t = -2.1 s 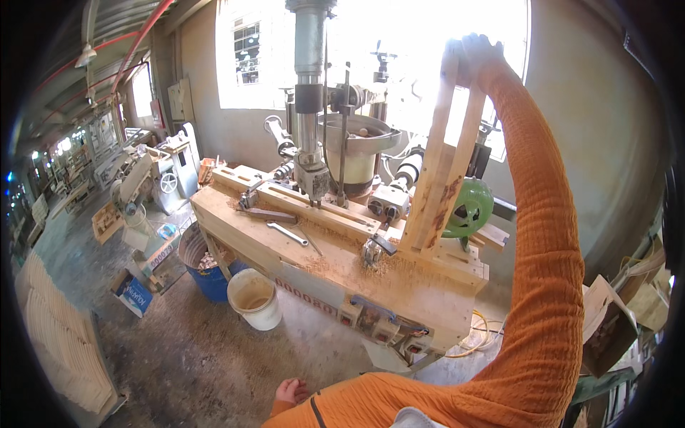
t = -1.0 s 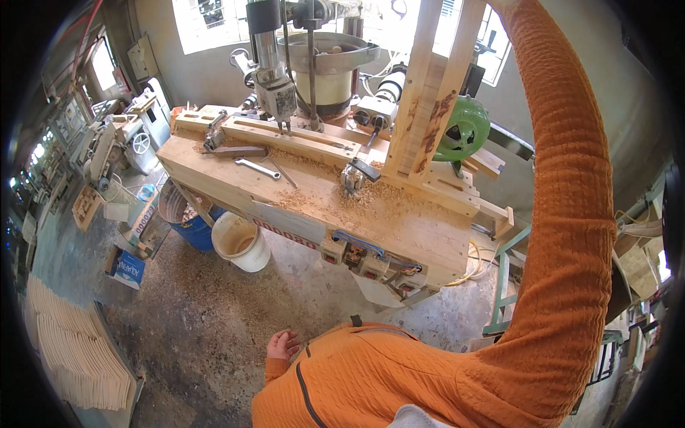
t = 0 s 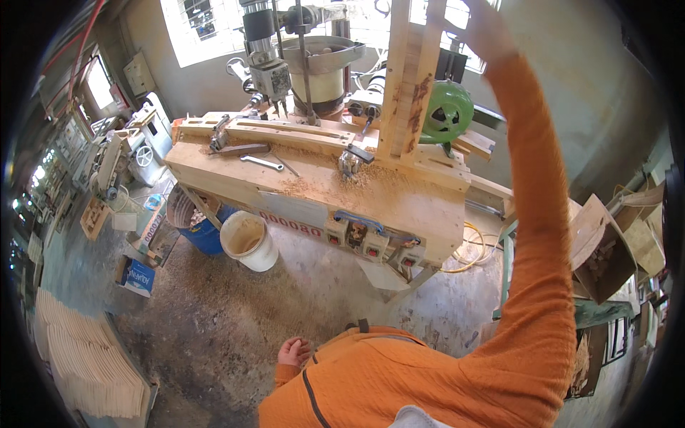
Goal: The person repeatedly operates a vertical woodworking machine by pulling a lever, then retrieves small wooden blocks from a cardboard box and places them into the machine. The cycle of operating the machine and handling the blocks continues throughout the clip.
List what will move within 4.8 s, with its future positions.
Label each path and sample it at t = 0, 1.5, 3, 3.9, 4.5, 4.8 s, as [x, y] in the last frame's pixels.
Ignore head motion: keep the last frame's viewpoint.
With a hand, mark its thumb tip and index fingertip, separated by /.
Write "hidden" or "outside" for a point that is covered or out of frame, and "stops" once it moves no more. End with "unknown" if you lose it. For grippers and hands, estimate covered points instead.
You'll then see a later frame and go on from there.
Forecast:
bunch of small wooden blocks: hidden hidden hidden [558, 308] [538, 312] [540, 309]
left hand: [297, 340]/[299, 338] [478, 340]/[473, 338] [461, 358]/[453, 357] [545, 330]/[541, 317] [534, 321]/[528, 314] [535, 319]/[531, 311]
right hand: [428, 23]/[427, 4] [594, 272]/[597, 263] [583, 246]/[583, 241] [567, 303]/[562, 296] [545, 314]/[542, 305] [547, 308]/[544, 300]

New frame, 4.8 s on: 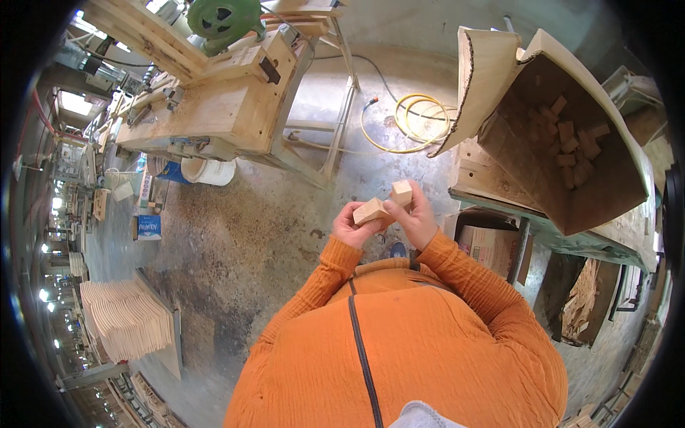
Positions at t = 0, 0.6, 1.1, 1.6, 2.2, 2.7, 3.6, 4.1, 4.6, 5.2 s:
bunch of small wooden blocks: [383, 205] [392, 229] [388, 230] [381, 210] [372, 215] hidden hidden [213, 298] [194, 264] hidden
left hand: [377, 221]/[371, 206] [391, 237]/[388, 215] [386, 235]/[384, 215] [383, 225]/[374, 213] [375, 217]/[374, 212] [349, 233]/[346, 227] [217, 274]/[225, 266] [199, 292]/[212, 281] [182, 261]/[198, 249] [191, 203]/[200, 202]
right hand: [386, 206]/[391, 192] [399, 241]/[396, 216] [397, 241]/[394, 218] [387, 217]/[394, 199] [374, 236]/[371, 196] [359, 252]/[337, 225] [234, 288]/[211, 278] [220, 303]/[198, 295] [195, 270]/[177, 260] unknown

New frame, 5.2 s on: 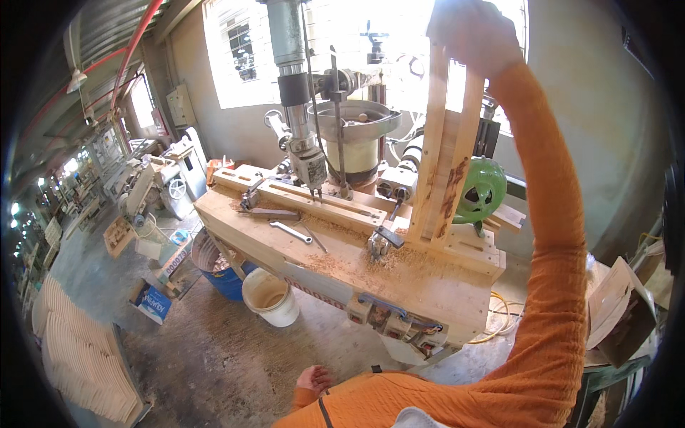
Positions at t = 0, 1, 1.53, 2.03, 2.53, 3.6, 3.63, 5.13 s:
bunch of small wooden blocks: [441, 24] [452, 36] [456, 40] hidden hidden hidden hidden hidden
left hand: [312, 364]/[321, 366] [319, 366]/[322, 363] [326, 368]/[327, 366] [322, 382]/[322, 381] outside outside outside [576, 374]/[571, 367]
right hand: [448, 27]/[456, 21] [455, 10]/outside [450, 30]/[450, 8] [514, 122]/[508, 80] [491, 379]/[491, 358] [605, 353]/[611, 341] [606, 350]/[611, 338] [578, 381]/[593, 358]

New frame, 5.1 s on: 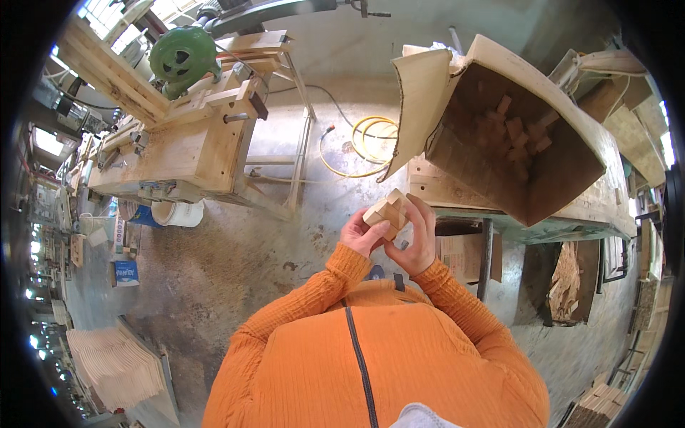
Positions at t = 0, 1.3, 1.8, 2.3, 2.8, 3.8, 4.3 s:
bunch of small wooden blocks: [386, 213] [377, 250] [377, 244] [382, 249] [376, 246] [376, 246] [372, 240]
left hand: [384, 224]/[381, 208] [373, 258]/[372, 239] [369, 254]/[363, 233] [373, 256]/[371, 238] [372, 259]/[367, 242] [368, 247]/[367, 238] [366, 251]/[361, 233]
right hand: [393, 237]/[409, 199] [382, 258]/[383, 238] [383, 255]/[382, 236] [387, 256]/[384, 238] [383, 260]/[379, 240] [384, 243]/[392, 229] [381, 248]/[386, 225]

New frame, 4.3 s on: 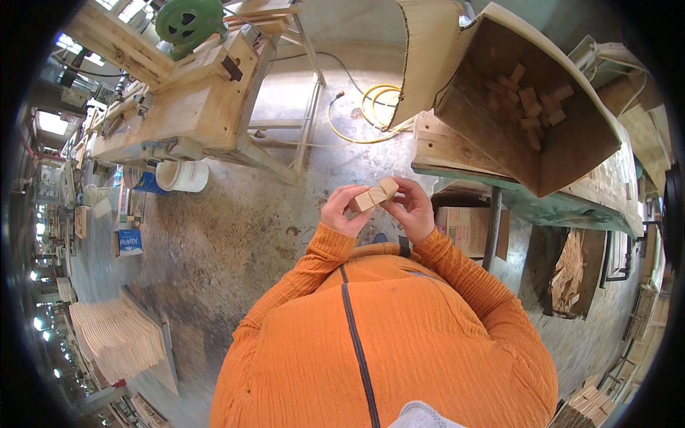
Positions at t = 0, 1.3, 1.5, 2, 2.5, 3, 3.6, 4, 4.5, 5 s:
bunch of small wooden blocks: [375, 196] [427, 202] [384, 193] [359, 202] [377, 198] [371, 207] [346, 197] [355, 200] [375, 193] [378, 199]
left hand: [368, 207]/[363, 187] [431, 210]/[433, 185] [391, 184]/[392, 176] [372, 206]/[368, 183] [385, 209]/[381, 183] [382, 213]/[375, 192] [352, 199]/[347, 192] [353, 200]/[354, 193] [359, 194]/[375, 178] [368, 205]/[372, 190]
right hand: [384, 204]/[390, 180] [429, 215]/[443, 195] [426, 184]/[436, 166] [495, 99]/[504, 92] [409, 204]/[410, 186] [391, 210]/[395, 196] [359, 218]/[368, 189] [362, 220]/[370, 189] [371, 216]/[389, 171] [376, 217]/[391, 176]

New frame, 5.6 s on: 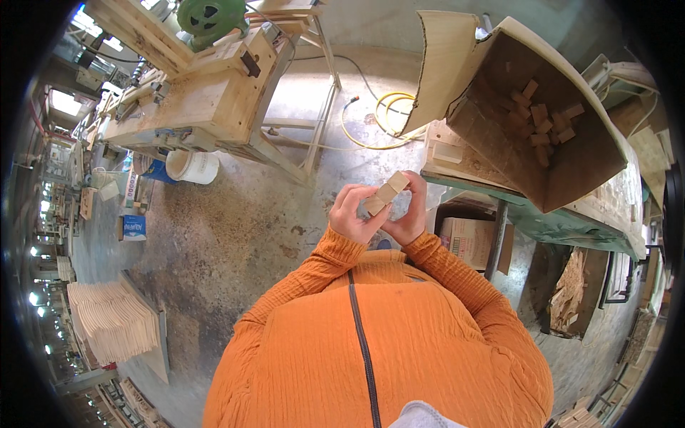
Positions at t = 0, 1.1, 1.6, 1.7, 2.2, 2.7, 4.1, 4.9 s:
bunch of small wooden blocks: [385, 194] [370, 185] [381, 213] [385, 222] [389, 237] [381, 232] [369, 220] [356, 214]
left hand: [385, 205]/[374, 188] [371, 198]/[363, 183] [371, 234]/[373, 206] [373, 241]/[376, 210] [373, 249]/[378, 227] [376, 237]/[370, 219] [368, 229]/[363, 222] [353, 215]/[351, 213]
right hand: [374, 214]/[403, 174] [376, 204]/[387, 175] [385, 226]/[387, 201] [388, 233]/[385, 210] [389, 242]/[384, 223] [385, 237]/[379, 217] [376, 228]/[371, 218] [365, 215]/[371, 203]

